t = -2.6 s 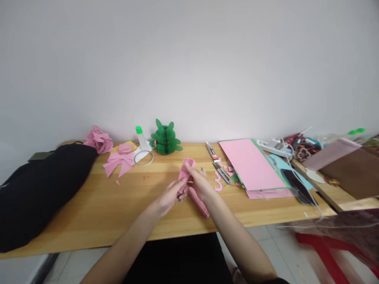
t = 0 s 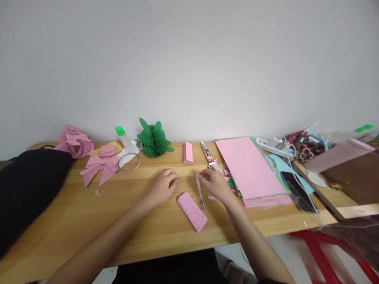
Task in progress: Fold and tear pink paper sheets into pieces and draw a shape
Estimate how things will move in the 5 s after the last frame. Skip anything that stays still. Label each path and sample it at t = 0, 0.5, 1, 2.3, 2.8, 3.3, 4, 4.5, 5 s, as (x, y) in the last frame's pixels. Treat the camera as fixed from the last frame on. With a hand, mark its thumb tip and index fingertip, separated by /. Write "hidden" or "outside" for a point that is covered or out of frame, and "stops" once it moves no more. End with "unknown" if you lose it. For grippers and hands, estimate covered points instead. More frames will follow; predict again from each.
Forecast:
stack of folded pink paper pieces: (192, 211) (192, 211) (192, 211) (182, 241) (181, 237) (179, 128) (160, 136) (173, 137) (171, 141)
left hand: (176, 179)/(180, 181) (172, 181)/(178, 180) (172, 180)/(178, 180) (171, 180)/(177, 180) (171, 181)/(175, 181) (175, 139)/(178, 129) (166, 134)/(181, 132) (182, 157)/(189, 127) (168, 147)/(180, 128)
right hand: (200, 176)/(198, 175) (182, 150)/(192, 146) unknown

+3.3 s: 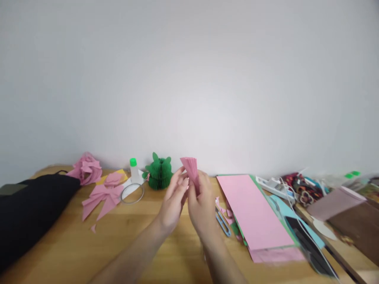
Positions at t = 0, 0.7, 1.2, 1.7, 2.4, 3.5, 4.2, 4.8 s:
stack of folded pink paper pieces: (192, 171) (180, 180) (194, 186) (194, 191) stops
left hand: (187, 179)/(188, 168) (182, 175)/(193, 174) (195, 198)/(202, 173) (185, 189)/(194, 172) (191, 191)/(199, 171) stops
right hand: (191, 183)/(185, 172) (192, 181)/(191, 167) (191, 181)/(192, 169) stops

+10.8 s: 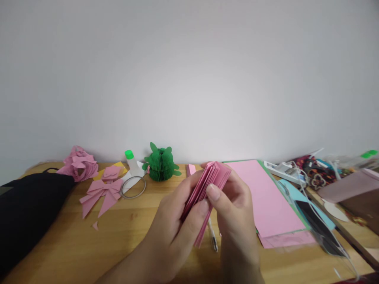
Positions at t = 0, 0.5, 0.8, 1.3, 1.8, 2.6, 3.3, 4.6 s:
left hand: (206, 196)/(214, 168) (205, 197)/(214, 168) (204, 197)/(213, 168) (204, 197)/(215, 171) (208, 201)/(215, 172) (208, 201)/(218, 183) (208, 202)/(218, 188) (208, 201)/(216, 200)

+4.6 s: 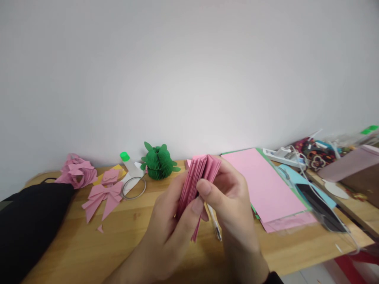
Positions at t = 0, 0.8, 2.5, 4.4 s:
stack of folded pink paper pieces: (196, 189) (199, 175) (190, 235) (187, 213)
left hand: (200, 195)/(208, 193) (199, 191)/(208, 166) (196, 246)/(197, 239) (199, 220)/(202, 226)
right hand: (193, 182)/(193, 165) (189, 179)/(193, 159) (175, 261)/(186, 250) (181, 227)/(187, 208)

